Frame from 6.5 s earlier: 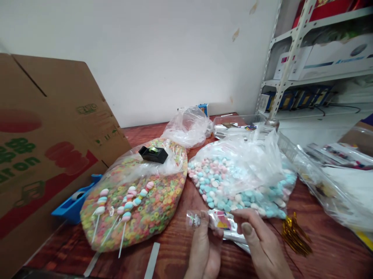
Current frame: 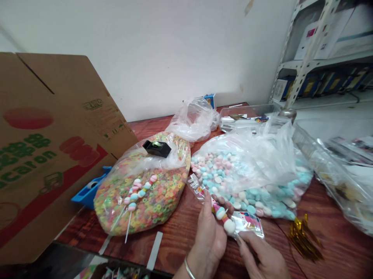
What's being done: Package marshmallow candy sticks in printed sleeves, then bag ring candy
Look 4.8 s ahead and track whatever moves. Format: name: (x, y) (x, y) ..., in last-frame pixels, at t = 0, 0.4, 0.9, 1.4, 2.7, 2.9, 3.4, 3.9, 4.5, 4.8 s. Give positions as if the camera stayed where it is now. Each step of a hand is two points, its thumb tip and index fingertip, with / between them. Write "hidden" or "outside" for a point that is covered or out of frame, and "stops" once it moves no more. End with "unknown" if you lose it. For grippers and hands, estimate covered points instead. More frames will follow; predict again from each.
printed clear candy sleeve: (214, 207) (213, 204) (215, 206) (215, 204) (217, 203) (217, 203) (219, 202) (224, 207) (225, 207) (225, 202)
pastel marshmallow candy stick: (222, 215) (222, 212) (222, 215) (224, 213) (224, 209) (223, 212) (226, 210) (229, 212) (231, 213) (231, 208)
left hand: (207, 191)/(215, 197) (207, 188)/(211, 186) (209, 190)/(214, 193) (210, 190)/(215, 193) (213, 188)/(215, 191) (212, 187)/(216, 192) (212, 189)/(216, 182) (218, 190)/(223, 196) (223, 191)/(229, 197) (219, 186)/(221, 183)
right hand: (239, 244)/(236, 245) (241, 238)/(238, 243) (242, 245)/(234, 238) (243, 228)/(241, 244) (242, 235)/(240, 239) (241, 236)/(242, 250) (245, 225)/(243, 242) (244, 232)/(241, 242) (243, 232)/(238, 235) (246, 230)/(240, 230)

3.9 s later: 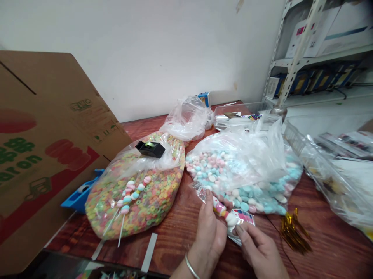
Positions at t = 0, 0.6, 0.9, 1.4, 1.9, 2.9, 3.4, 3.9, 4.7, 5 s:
printed clear candy sleeve: (217, 206) (218, 206) (218, 201) (217, 199) (217, 200) (221, 198) (221, 187) (223, 192) (223, 190) (231, 194)
pastel marshmallow candy stick: (222, 211) (224, 212) (223, 207) (221, 203) (220, 205) (224, 201) (224, 191) (225, 194) (225, 194) (233, 200)
left hand: (210, 190)/(215, 196) (215, 191)/(222, 197) (212, 185)/(214, 182) (214, 187)/(219, 189) (215, 186)/(216, 187) (226, 191)/(228, 192) (227, 198)/(231, 194) (235, 204)/(232, 208) (237, 210)/(234, 205) (241, 213)/(239, 211)
right hand: (236, 231)/(233, 240) (235, 230)/(231, 234) (238, 228)/(233, 228) (236, 222)/(231, 231) (235, 232)/(231, 231) (235, 216)/(230, 221) (237, 209)/(235, 221) (241, 207)/(234, 204) (243, 212)/(239, 220) (255, 234)/(251, 239)

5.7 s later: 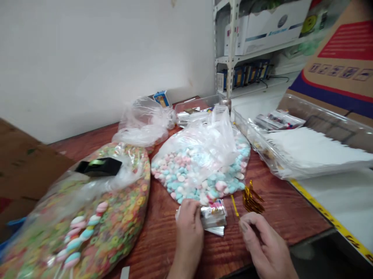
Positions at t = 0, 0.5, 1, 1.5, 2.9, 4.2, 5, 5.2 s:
printed clear candy sleeve: (208, 196) (217, 198) (204, 189) (197, 188) hidden hidden hidden hidden
pastel marshmallow candy stick: (208, 199) (215, 199) (204, 194) (197, 193) hidden hidden hidden hidden
gold twist tie: (235, 206) (206, 208) (203, 202) (196, 203) hidden hidden hidden hidden
left hand: (197, 209)/(204, 210) (203, 217)/(207, 205) (202, 204)/(205, 207) (194, 205)/(200, 203) unknown
right hand: (241, 226)/(237, 231) (210, 215)/(212, 223) (208, 205)/(207, 206) (200, 207)/(199, 210) unknown

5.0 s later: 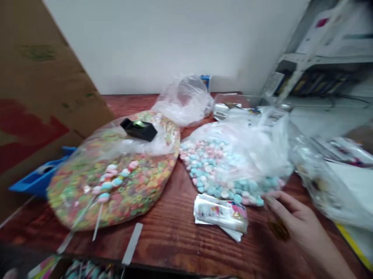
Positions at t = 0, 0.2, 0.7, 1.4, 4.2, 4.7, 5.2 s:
printed clear candy sleeve: (221, 212) (221, 212) (230, 214) (253, 204) hidden outside (23, 202)
pastel marshmallow candy stick: (102, 181) (102, 181) (102, 181) (102, 181) (92, 187) (105, 198) (121, 212)
right hand: (265, 201)/(260, 204) (252, 215)/(247, 211) (235, 211)/(230, 213) (247, 214)/(249, 190) (82, 208)/(75, 214) unknown

